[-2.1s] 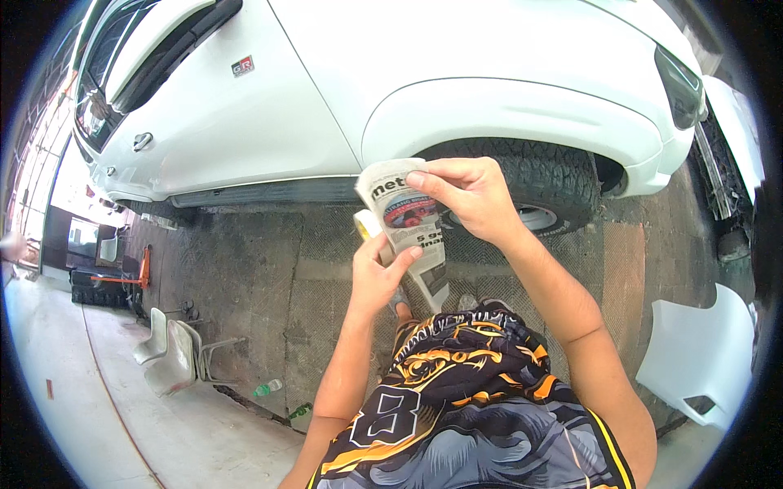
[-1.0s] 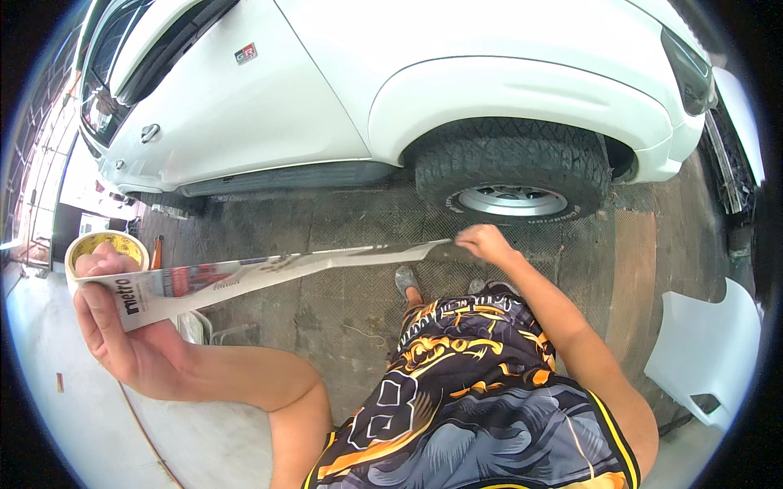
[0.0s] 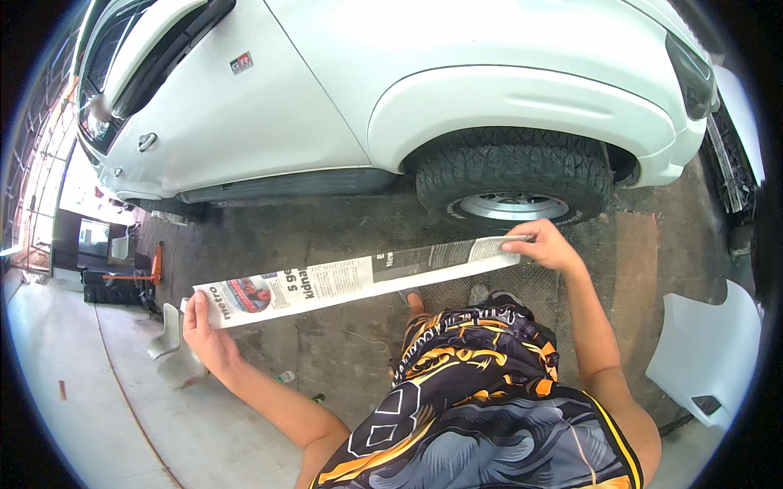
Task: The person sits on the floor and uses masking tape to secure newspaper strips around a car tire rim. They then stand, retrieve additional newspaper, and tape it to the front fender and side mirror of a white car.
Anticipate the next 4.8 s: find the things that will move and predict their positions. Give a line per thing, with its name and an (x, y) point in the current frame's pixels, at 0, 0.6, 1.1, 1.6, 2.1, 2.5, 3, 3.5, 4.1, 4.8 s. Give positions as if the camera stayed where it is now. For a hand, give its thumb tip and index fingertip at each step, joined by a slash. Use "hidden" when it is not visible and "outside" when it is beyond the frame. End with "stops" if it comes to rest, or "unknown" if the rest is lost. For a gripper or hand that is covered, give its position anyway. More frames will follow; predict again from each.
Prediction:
masking tape roll: (187, 306) (375, 242) (389, 228) (412, 225) (379, 263) (418, 215) (429, 243) (416, 240) (420, 267) (423, 227)
folded newspaper strip: (361, 275) (445, 255) (457, 258) (509, 229) (504, 237) (479, 240) (528, 245) (487, 258) (533, 234) (485, 248)
left hand: (194, 291)/(199, 286) (433, 268)/(433, 258) (447, 253)/(447, 245) (467, 257)/(469, 248) (420, 270)/(421, 258) (472, 248)/(478, 235) (469, 272)/(468, 266) (478, 274)/(467, 234) (454, 286)/(449, 284) (478, 255)/(479, 246)
right hand: (505, 248)/(505, 246) (445, 257)/(440, 239) (451, 242)/(448, 226) (570, 167)/(567, 153) (603, 176)/(602, 164) (481, 247)/(473, 232) (576, 187)/(579, 173) (500, 244)/(496, 231) (638, 161)/(638, 155) (489, 244)/(484, 233)

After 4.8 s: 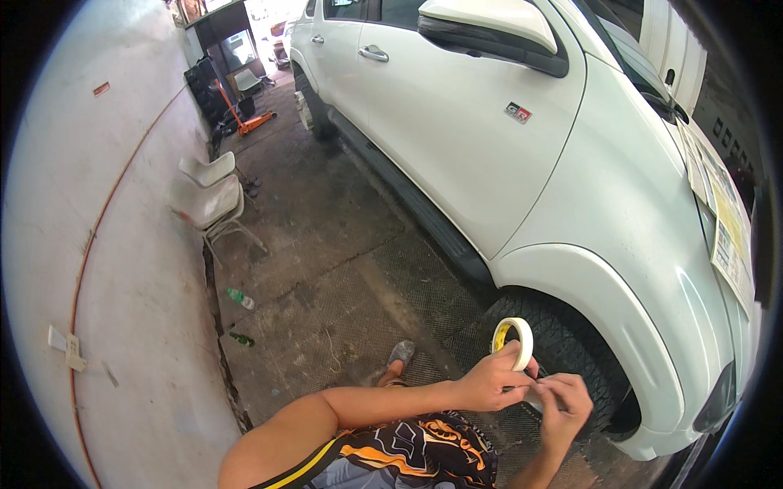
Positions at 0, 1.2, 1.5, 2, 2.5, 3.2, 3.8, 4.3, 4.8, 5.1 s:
masking tape roll: (513, 342) (481, 337) (438, 334) (410, 251) (449, 272) (424, 252) (412, 219) (433, 249) (377, 198) (442, 261)
folded newspaper strip: (533, 391) (531, 375) (539, 375) (443, 298) (436, 309) (384, 251) (396, 257) (413, 290) (449, 321) (427, 304)
left hand: (523, 391)/(530, 387) (497, 381)/(505, 369) (445, 363)/(440, 359) (431, 297)/(442, 271) (446, 311)/(446, 306) (411, 285)/(407, 280) (400, 251)/(398, 246) (417, 281)/(418, 277) (384, 229)/(388, 225) (420, 310)/(445, 296)
right hand: (539, 391)/(545, 382) (561, 372)/(568, 365) (641, 367)/(642, 361) (494, 292)/(496, 287) (531, 334)/(546, 328) (489, 353)/(497, 346) (486, 370)/(489, 373) (431, 306)/(441, 304) (482, 363)/(481, 365) (442, 322)/(444, 324)

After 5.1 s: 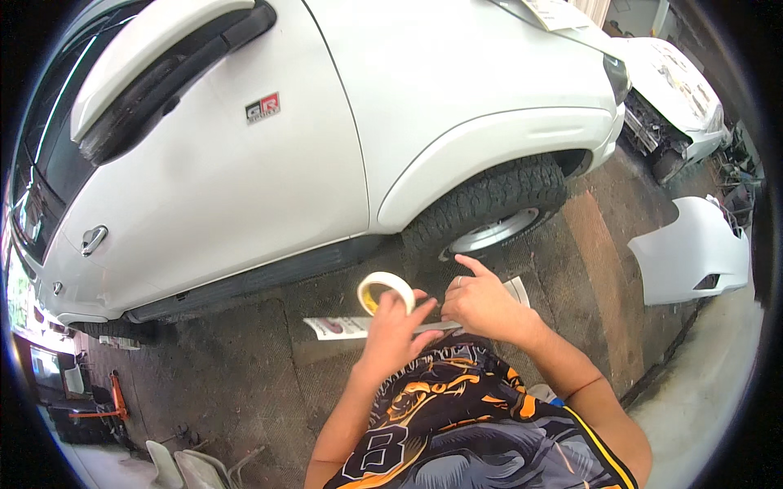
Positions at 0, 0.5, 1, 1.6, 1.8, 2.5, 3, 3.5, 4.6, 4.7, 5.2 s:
masking tape roll: (385, 295) (324, 299) (327, 319) (289, 325) (268, 316) (261, 243) (257, 239) (269, 239) (313, 273) (311, 271) hidden
folded newspaper strip: (431, 326) (383, 306) (416, 294) (381, 315) (358, 301) (362, 283) (356, 283) (368, 276) (394, 274) (394, 273) (386, 289)
left hand: (433, 336)/(429, 305) (373, 318)/(369, 314) (407, 305)/(359, 278) (340, 310)/(333, 310) (318, 301)/(305, 294) (327, 245)/(322, 239) (331, 243)/(327, 235) (333, 244)/(332, 243) (366, 281)/(361, 272) (364, 281)/(360, 269) (350, 277)/(350, 265)
right hand: (457, 317)/(458, 315) (508, 282)/(510, 241) (441, 261)/(440, 249) (401, 275)/(413, 265) (390, 252)/(401, 245) (359, 238)/(353, 214) (357, 239)/(352, 230) (375, 237)/(377, 228) (422, 241)/(423, 239) (426, 233)/(431, 230) (424, 273)/(420, 242)

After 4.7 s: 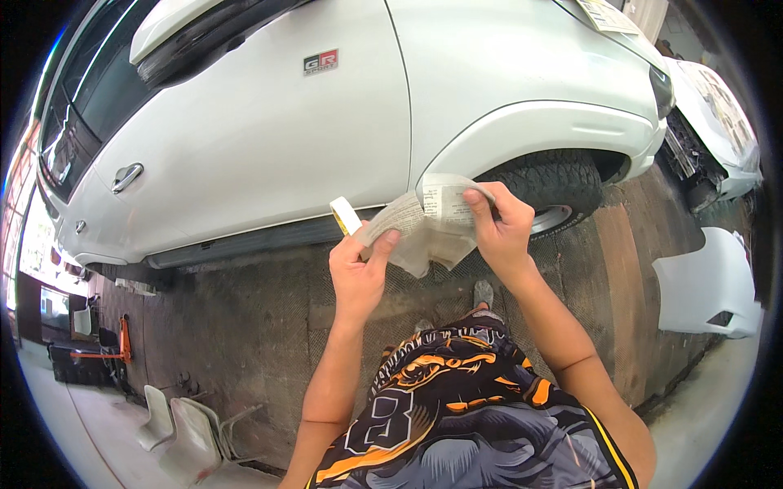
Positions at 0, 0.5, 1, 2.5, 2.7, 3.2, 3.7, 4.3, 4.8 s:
masking tape roll: (345, 216) hidden hidden (346, 248) hidden hidden hidden hidden (381, 256)
folded newspaper strip: (426, 229) (415, 244) (425, 251) (424, 251) (424, 252) (420, 257) (428, 267) (433, 270) (440, 278)
left hand: (395, 232)/(393, 221) (382, 227)/(383, 217) (382, 250)/(384, 242) (388, 259)/(389, 251) (395, 264)/(396, 259) (392, 262)/(394, 256) (385, 258)/(395, 255) (390, 263)/(400, 262) (409, 266)/(412, 263)
right hand: (463, 193)/(467, 192) (455, 234)/(455, 206) (456, 224)/(455, 211) (444, 239)/(439, 234) (451, 229)/(450, 222) (448, 243)/(441, 238) (464, 230)/(452, 232) (468, 236)/(460, 231) (470, 250)/(463, 244)

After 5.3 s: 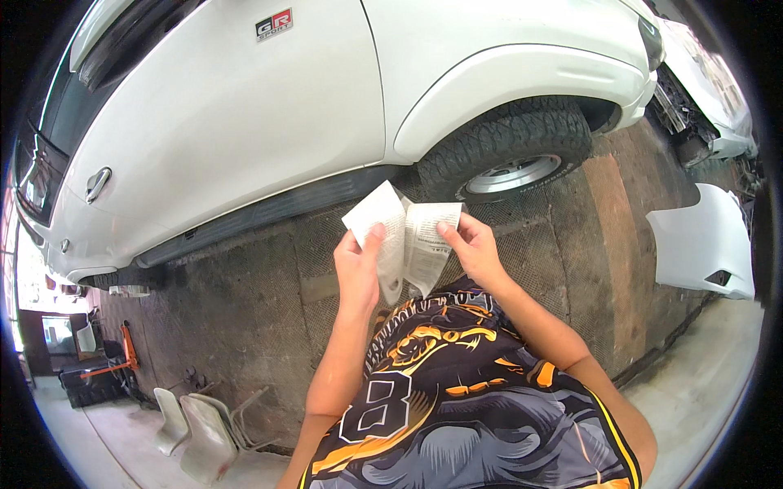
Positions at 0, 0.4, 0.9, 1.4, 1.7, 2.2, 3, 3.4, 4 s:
masking tape roll: (367, 228) (371, 233) (372, 227) (354, 232) (355, 239) (352, 230) (363, 235) (359, 232) (329, 235)
folded newspaper strip: (410, 242) (434, 254) (436, 253) (425, 246) (420, 249) (406, 250) (420, 247) (423, 250) (465, 229)
left hand: (379, 227)/(385, 222) (397, 238)/(405, 234) (387, 230)/(400, 229) (370, 225)/(380, 223) (382, 234)/(386, 229) (365, 228)/(374, 223) (380, 232)/(390, 231) (378, 231)/(385, 227) (344, 230)/(352, 226)
right hand: (444, 219)/(435, 212) (459, 200)/(456, 211) (460, 202)/(456, 208) (455, 203)/(449, 201) (445, 214)/(438, 220) (433, 223)/(428, 224) (449, 206)/(444, 212) (456, 208)/(451, 213) (477, 200)/(472, 205)

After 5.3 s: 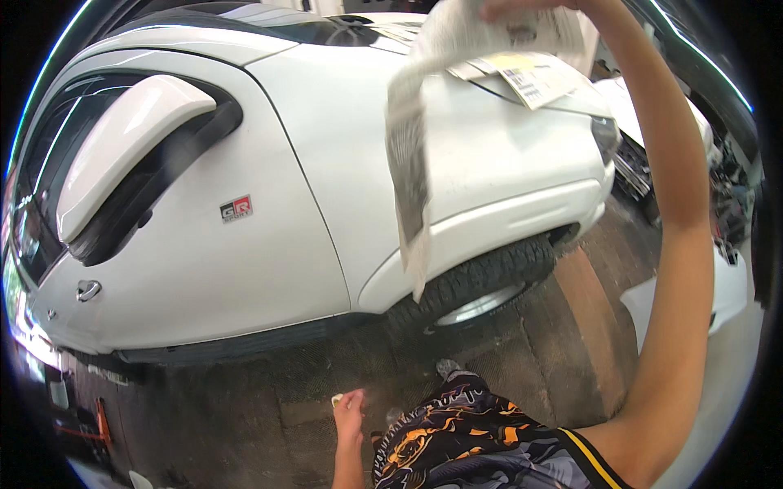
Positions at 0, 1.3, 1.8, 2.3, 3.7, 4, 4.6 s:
masking tape roll: (338, 400) hidden outside hidden hidden hidden (144, 445)
folded newspaper strip: (407, 116) (407, 14) hidden hidden hidden hidden hidden
narrow newspaper strip: hidden hidden hidden hidden (33, 309) (32, 300) (40, 355)
left hand: (360, 394)/(364, 393) (370, 448)/(373, 451) outside outside (141, 450)/(145, 449) (124, 440)/(126, 439) (140, 439)/(144, 439)
right hand: (487, 23)/(475, 15) outside (316, 390)/(323, 383) (322, 357)/(326, 355) (37, 322)/(36, 309) (34, 316)/(34, 304) (57, 371)/(58, 371)

